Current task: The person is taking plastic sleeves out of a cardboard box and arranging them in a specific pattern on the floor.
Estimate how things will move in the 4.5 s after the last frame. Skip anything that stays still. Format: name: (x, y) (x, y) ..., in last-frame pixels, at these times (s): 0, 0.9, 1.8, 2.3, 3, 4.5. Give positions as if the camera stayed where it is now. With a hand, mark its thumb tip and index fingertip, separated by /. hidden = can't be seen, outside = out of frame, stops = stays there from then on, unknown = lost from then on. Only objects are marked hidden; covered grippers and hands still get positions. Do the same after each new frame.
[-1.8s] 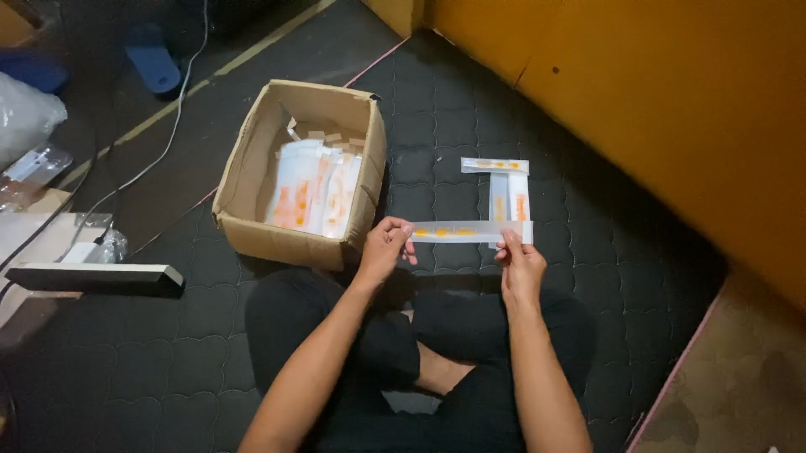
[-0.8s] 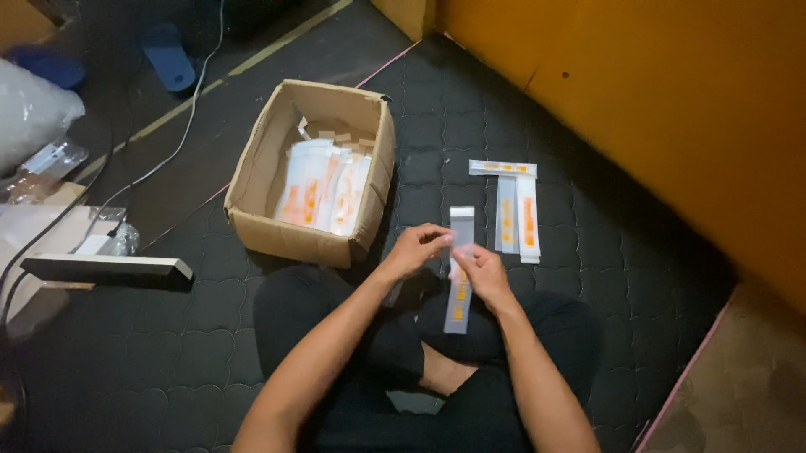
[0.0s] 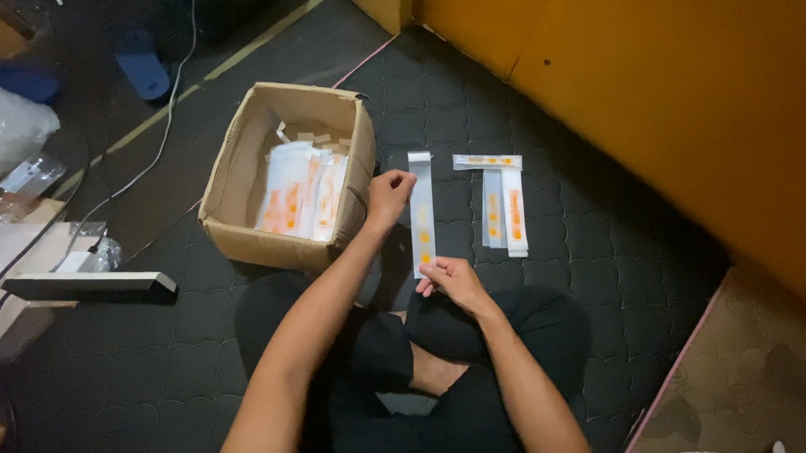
translucent plastic sleeve with orange print: (422, 215) (423, 216) (431, 239) (437, 240) (441, 254) (477, 220)
left hand: (411, 179)/(415, 181) (413, 180)/(418, 181) (423, 209)/(426, 207) (441, 294)/(436, 266) (445, 307)/(439, 274) (463, 258)/(463, 257)
right hand: (422, 266)/(420, 273) (422, 267)/(419, 273) (431, 265)/(434, 240) (438, 262)/(442, 236) (444, 211)/(442, 195) (486, 195)/(491, 181)

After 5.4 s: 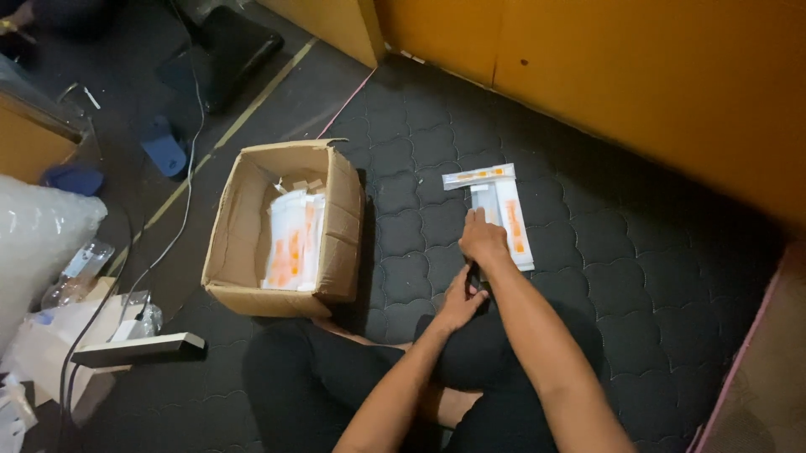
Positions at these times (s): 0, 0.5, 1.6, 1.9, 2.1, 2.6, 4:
left hand: (484, 291)/(467, 266) (488, 294)/(469, 266) (465, 281)/(460, 261) (381, 240)/(386, 235) (282, 189)/(285, 185) (239, 211)/(247, 208) (240, 193)/(249, 195)
right hand: (467, 235)/(475, 213) (465, 235)/(476, 222) (457, 230)/(464, 216) (421, 219)/(425, 208) (342, 213)/(338, 208) (284, 229)/(292, 238) (254, 204)/(266, 209)

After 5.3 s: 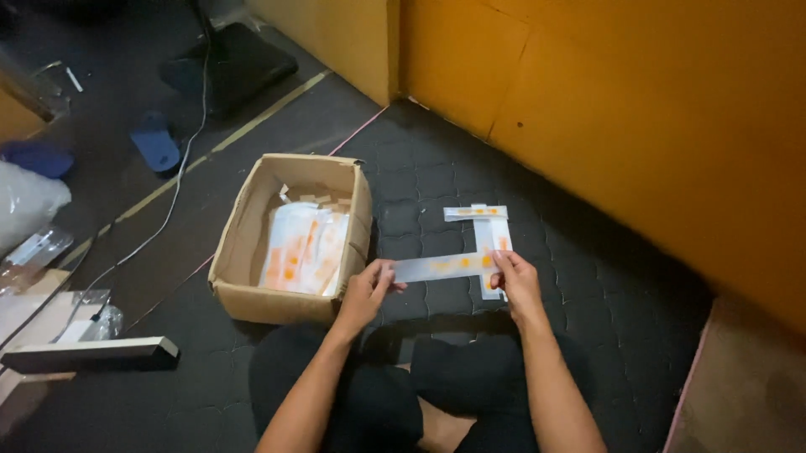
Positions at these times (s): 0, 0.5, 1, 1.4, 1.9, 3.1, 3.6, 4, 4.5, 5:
translucent plastic sleeve with orange print: (443, 266) (441, 272) (439, 270) (436, 274) (438, 274) (434, 274) (434, 274) (441, 274) (449, 281) (438, 274)
left hand: (395, 271)/(402, 268) (394, 269)/(397, 276) (387, 268)/(394, 273) (386, 275)/(394, 275) (386, 273)/(391, 281) (392, 277)/(384, 258) (391, 275)/(392, 271) (393, 276)/(394, 272) (403, 281)/(403, 277) (395, 275)/(396, 273)
right hand: (495, 254)/(489, 253) (489, 271)/(488, 266) (488, 268)/(486, 264) (486, 271)/(487, 266) (491, 272)/(493, 268) (486, 275)/(492, 264) (488, 273)/(491, 267) (471, 275)/(473, 278) (444, 278)/(444, 284) (487, 270)/(486, 271)

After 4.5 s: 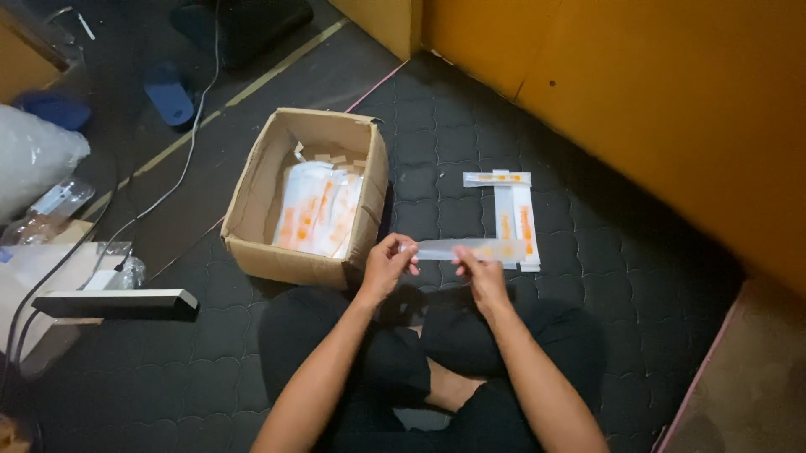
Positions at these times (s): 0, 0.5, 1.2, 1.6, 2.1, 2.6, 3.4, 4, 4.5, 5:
left hand: (415, 249)/(416, 244) (407, 242)/(408, 240) (406, 241)/(406, 238) (406, 241)/(406, 238) (407, 246)/(408, 244) (425, 300)/(423, 298) (441, 312)/(435, 295) (438, 304)/(456, 301) (443, 311)/(453, 305) (443, 313)/(454, 308)
right hand: (458, 247)/(457, 253) (503, 241)/(502, 242) (508, 239)/(507, 243) (507, 239)/(506, 242) (507, 238)/(506, 242) (476, 204)/(482, 196) (468, 214)/(466, 201) (483, 221)/(472, 205) (476, 226)/(467, 210) (469, 227)/(465, 211)

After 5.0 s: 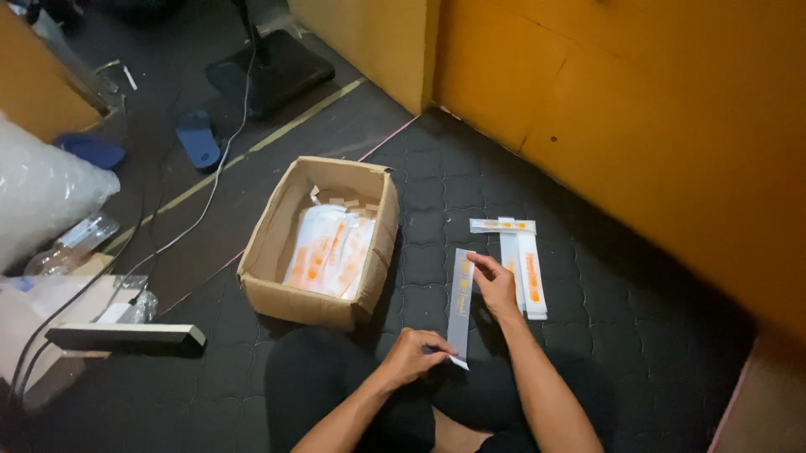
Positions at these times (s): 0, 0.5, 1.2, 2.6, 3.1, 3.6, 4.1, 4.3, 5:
translucent plastic sleeve with orange print: (461, 306) (456, 286) (435, 294) (428, 309) (428, 310) (437, 303) (445, 290) (459, 286) (451, 285)
left hand: (444, 357)/(455, 352) (455, 292)/(459, 287) (427, 248)/(429, 244) (429, 261)/(427, 255) (428, 261)/(426, 256) (442, 275)/(442, 266) (444, 315)/(444, 316) (429, 301)/(427, 305) (408, 278)/(409, 285)
right hand: (471, 270)/(468, 255) (466, 292)/(459, 285) (437, 344)/(435, 346) (425, 359)/(427, 356) (426, 359)/(424, 355) (429, 305)/(430, 304) (435, 283)/(436, 283) (462, 278)/(462, 287) (493, 286)/(496, 298)

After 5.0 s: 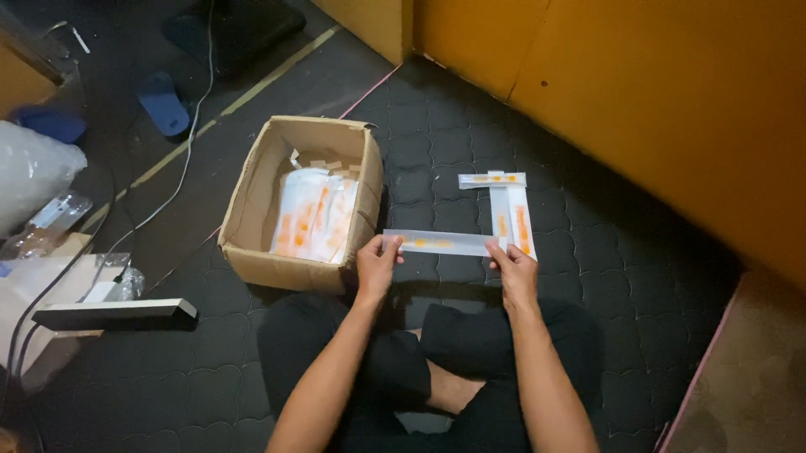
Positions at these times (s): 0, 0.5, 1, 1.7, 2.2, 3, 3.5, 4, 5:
translucent plastic sleeve with orange print: (443, 243) (444, 243) (444, 244) (437, 241) (436, 224) (444, 229) (445, 231) (447, 231) (454, 233)
left hand: (399, 238)/(400, 246) (400, 238)/(403, 244) (400, 237)/(403, 244) (395, 222)/(399, 228) (456, 246)/(457, 248) (456, 175)/(462, 185) (456, 177)/(460, 188) (459, 174)/(462, 188) (484, 193)/(482, 194)
right hand: (487, 242)/(489, 253) (487, 243)/(490, 255) (488, 245)/(489, 254) (478, 256)/(478, 254) (452, 266)/(456, 264) (445, 270)/(451, 270) (444, 271)/(451, 271) (444, 272)/(450, 271) (441, 273)/(445, 264)

